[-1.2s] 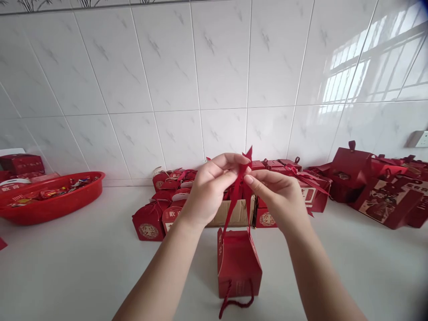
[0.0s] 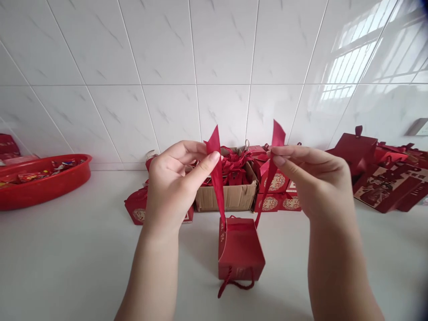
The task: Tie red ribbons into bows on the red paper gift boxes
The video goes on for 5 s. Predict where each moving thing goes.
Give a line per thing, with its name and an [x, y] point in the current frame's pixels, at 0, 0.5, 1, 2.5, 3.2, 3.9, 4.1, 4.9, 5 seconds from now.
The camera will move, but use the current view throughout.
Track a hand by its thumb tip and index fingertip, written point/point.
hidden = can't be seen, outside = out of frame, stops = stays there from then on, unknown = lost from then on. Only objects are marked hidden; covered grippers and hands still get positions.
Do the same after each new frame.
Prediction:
red satin ribbon: [218, 185] [210, 182] [210, 180] [212, 180] [217, 175] [245, 163] [247, 168] [236, 192] [235, 192]
left hand: [221, 153]/[216, 151] [210, 148]/[205, 148] [209, 149]/[191, 151] [212, 153]/[196, 154] [221, 152]/[214, 146] [246, 168]/[234, 161] [246, 171]/[238, 163] [226, 185]/[239, 190] [227, 185]/[234, 194]
right hand: [276, 160]/[276, 150] [283, 153]/[295, 156] [274, 156]/[289, 160] [270, 154]/[274, 152] [266, 158]/[268, 148] [254, 169]/[250, 163] [251, 173]/[245, 175] [248, 192]/[240, 194] [249, 197]/[238, 199]

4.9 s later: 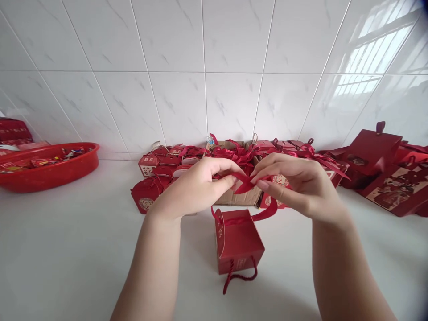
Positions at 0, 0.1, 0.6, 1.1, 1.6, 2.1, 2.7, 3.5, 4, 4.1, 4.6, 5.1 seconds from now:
red paper gift box with cord handle: [239, 243] [239, 243] [239, 243] [239, 243] [239, 241] [241, 244] [242, 247] [243, 245] [245, 250] [247, 251] [248, 259] [248, 259]
red satin ribbon: [247, 184] [245, 184] [241, 185] [240, 185] [238, 224] [240, 225] [240, 231] [242, 231] [244, 235] [244, 236] [246, 237] [261, 228]
left hand: [236, 176]/[249, 182] [236, 176]/[244, 187] [247, 174]/[225, 202] [199, 207]/[200, 195] [166, 260]/[164, 270] [226, 222]/[215, 224] [234, 234]/[227, 238] [223, 228]/[202, 236] [224, 234]/[202, 236] [224, 234]/[204, 236] [223, 233]/[218, 227] [259, 216]/[255, 223]
right hand: [261, 185]/[252, 186] [261, 189]/[249, 191] [256, 184]/[244, 185] [290, 184]/[286, 185] [306, 231]/[309, 235] [257, 211]/[260, 228] [256, 230]/[267, 240] [261, 230]/[279, 239] [265, 235]/[281, 237] [266, 234]/[282, 237] [271, 238]/[275, 249] [275, 238]/[260, 230]

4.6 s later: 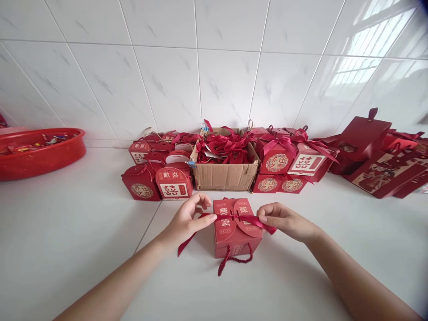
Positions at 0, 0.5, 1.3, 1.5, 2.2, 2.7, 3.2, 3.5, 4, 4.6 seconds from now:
red satin ribbon: [237, 218] [250, 208] [236, 215] [236, 214] [233, 207] [243, 203] [241, 206] [238, 206] [237, 209] [235, 209]
left hand: [214, 215]/[210, 209] [248, 196]/[244, 203] [223, 198]/[220, 199] [217, 218]/[210, 212] [234, 201]/[225, 214] [258, 190]/[262, 200] [242, 200]/[240, 195] [234, 206]/[229, 212] [238, 216]/[234, 213] [231, 213]/[231, 217]
right hand: [260, 218]/[263, 228] [263, 216]/[249, 210] [245, 206]/[245, 214] [244, 206]/[243, 215] [238, 209]/[236, 214] [241, 221]/[241, 229] [238, 211]/[239, 226] [239, 211]/[242, 212] [240, 212]/[240, 212] [239, 217]/[234, 215]

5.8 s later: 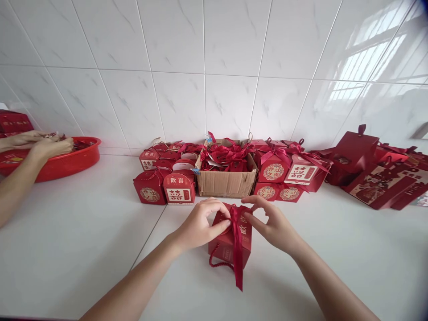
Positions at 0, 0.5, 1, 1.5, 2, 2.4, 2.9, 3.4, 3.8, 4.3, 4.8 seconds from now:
red paper gift box with cord handle: [231, 236] [231, 236] [231, 232] [230, 231] [230, 233] [230, 232] [230, 232] [232, 235] [234, 232] [234, 231] [235, 228]
red satin ribbon: [235, 218] [236, 221] [234, 221] [232, 222] [233, 223] [234, 225] [235, 228] [234, 218] [237, 219] stops
left hand: [228, 220]/[230, 222] [230, 223]/[229, 222] [231, 225]/[227, 221] [227, 216]/[225, 216] [227, 221]/[226, 218] [225, 217]/[220, 217] [226, 211]/[220, 215] [239, 209]/[223, 213] [238, 214]/[222, 215] [238, 217]/[229, 215] [238, 214]/[226, 219]
right hand: [245, 212]/[242, 205] [247, 215]/[243, 208] [242, 214]/[234, 219] [246, 223]/[228, 230] [248, 224]/[226, 233] [251, 223]/[227, 232] [253, 225]/[231, 238] [246, 217]/[245, 217] [255, 214]/[253, 213] [246, 218]/[253, 214] [244, 212]/[258, 216]

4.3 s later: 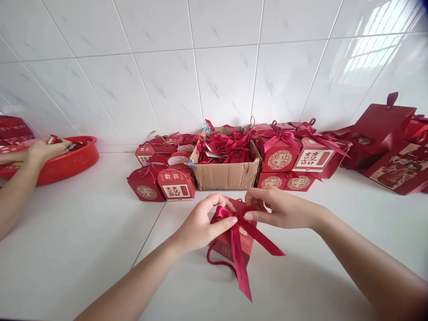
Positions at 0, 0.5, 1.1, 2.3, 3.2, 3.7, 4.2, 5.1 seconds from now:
red satin ribbon: [237, 218] [238, 219] [237, 219] [239, 221] [234, 223] [236, 223] [237, 223] [233, 227]
left hand: [237, 217]/[227, 215] [238, 213]/[224, 219] [238, 211]/[217, 220] [235, 212]/[224, 221] [227, 202]/[228, 217] [226, 203]/[225, 218] [223, 201]/[228, 219] [223, 208]/[214, 222]
right hand: [246, 218]/[256, 212] [244, 210]/[261, 213] [246, 208]/[260, 211] [247, 206]/[266, 208] [238, 225]/[241, 227] [241, 227]/[242, 230] [250, 202]/[242, 199] [238, 229]/[240, 231]

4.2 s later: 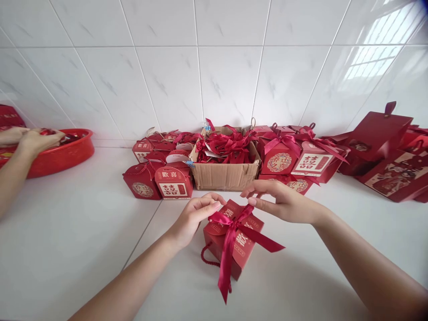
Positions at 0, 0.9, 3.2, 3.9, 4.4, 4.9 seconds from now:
red paper gift box with cord handle: [233, 238] [230, 243] [333, 191] [334, 205] [333, 218] [247, 243]
red satin ribbon: [234, 225] [230, 229] [336, 177] [338, 188] [341, 201] [245, 232]
left hand: [221, 201]/[225, 220] [222, 209]/[212, 222] [213, 199]/[222, 199] [216, 200]/[226, 203] stops
right hand: [249, 204]/[240, 200] [235, 231]/[238, 233] [360, 161]/[365, 162] [340, 194]/[337, 186] [336, 202]/[341, 194] [261, 217]/[250, 205]

